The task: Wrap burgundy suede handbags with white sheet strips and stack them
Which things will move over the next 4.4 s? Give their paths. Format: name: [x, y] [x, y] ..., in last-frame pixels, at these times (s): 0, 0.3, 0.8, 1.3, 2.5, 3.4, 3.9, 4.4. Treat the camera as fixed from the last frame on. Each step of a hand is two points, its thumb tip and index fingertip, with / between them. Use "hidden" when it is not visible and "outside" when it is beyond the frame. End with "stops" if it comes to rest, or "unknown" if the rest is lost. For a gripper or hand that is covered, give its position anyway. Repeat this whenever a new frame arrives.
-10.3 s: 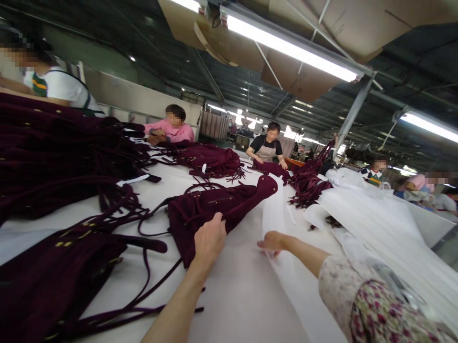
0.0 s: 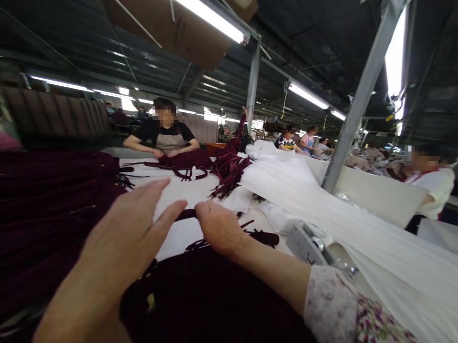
burgundy suede handbag: [208, 295] [216, 293] [219, 301] [218, 295] [213, 300] [215, 302] stops
small white tape strip: hidden hidden hidden [307, 199] [210, 199] [217, 201] [216, 202] [218, 198]
left hand: [183, 205]/[178, 194] [205, 222]/[201, 235] [197, 207]/[193, 223] [195, 209]/[195, 223] [194, 222]/[192, 229] [193, 210]/[202, 214] [186, 209]/[197, 202] [182, 212]/[192, 208]
right hand: [203, 213]/[200, 214] [231, 221]/[228, 221] [313, 224]/[314, 222] [311, 198]/[313, 199] [201, 244]/[194, 248] [194, 214]/[198, 217] [189, 208]/[196, 213] [194, 192]/[196, 199]

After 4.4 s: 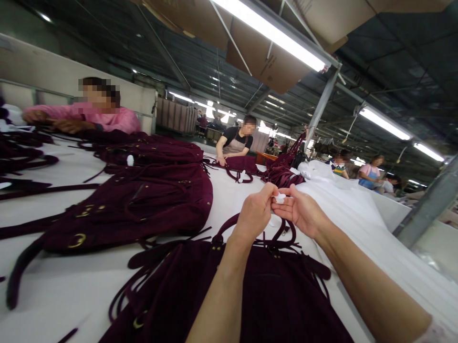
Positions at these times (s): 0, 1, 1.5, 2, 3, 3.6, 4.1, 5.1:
burgundy suede handbag: [247, 295] [247, 300] [246, 304] [250, 309] [249, 337] [249, 337] [249, 337] outside
long white sheet strip: hidden hidden hidden hidden [250, 227] outside outside [333, 251]
small white tape strip: [280, 198] [274, 186] [271, 177] [277, 174] [252, 208] stops
left hand: [270, 199]/[278, 199] [270, 198]/[279, 192] [267, 197]/[271, 186] [257, 199]/[264, 197] [234, 222]/[237, 222] [255, 285]/[252, 288] unknown
right hand: [282, 186]/[280, 193] [270, 175]/[274, 180] [269, 172]/[270, 172] [284, 155]/[286, 156] unknown

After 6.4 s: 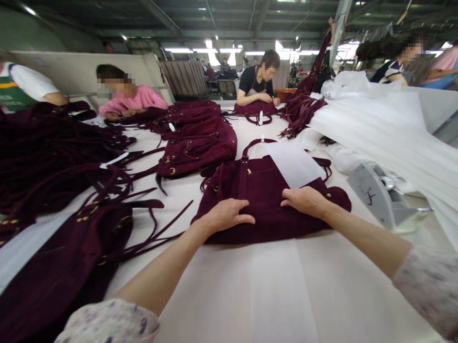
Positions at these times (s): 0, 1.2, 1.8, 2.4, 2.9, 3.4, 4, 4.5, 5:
burgundy suede handbag: [270, 198] [263, 203] [256, 202] [253, 199] [250, 201] [259, 199] [283, 204] [286, 204] [279, 205]
left hand: [255, 222]/[243, 216] [273, 214]/[270, 213] [269, 229]/[275, 226] [317, 225]/[313, 216] [322, 235]/[332, 220] [319, 239]/[326, 227] [205, 253]/[190, 229] [205, 236]/[199, 218] [207, 254]/[207, 259]
right hand: [281, 206]/[289, 202] [322, 210]/[315, 200] [338, 214]/[321, 208] [345, 225]/[320, 210] [319, 164]/[312, 141] [301, 192]/[296, 183] [273, 213]/[264, 203] [265, 231]/[254, 212] [265, 240]/[255, 213]

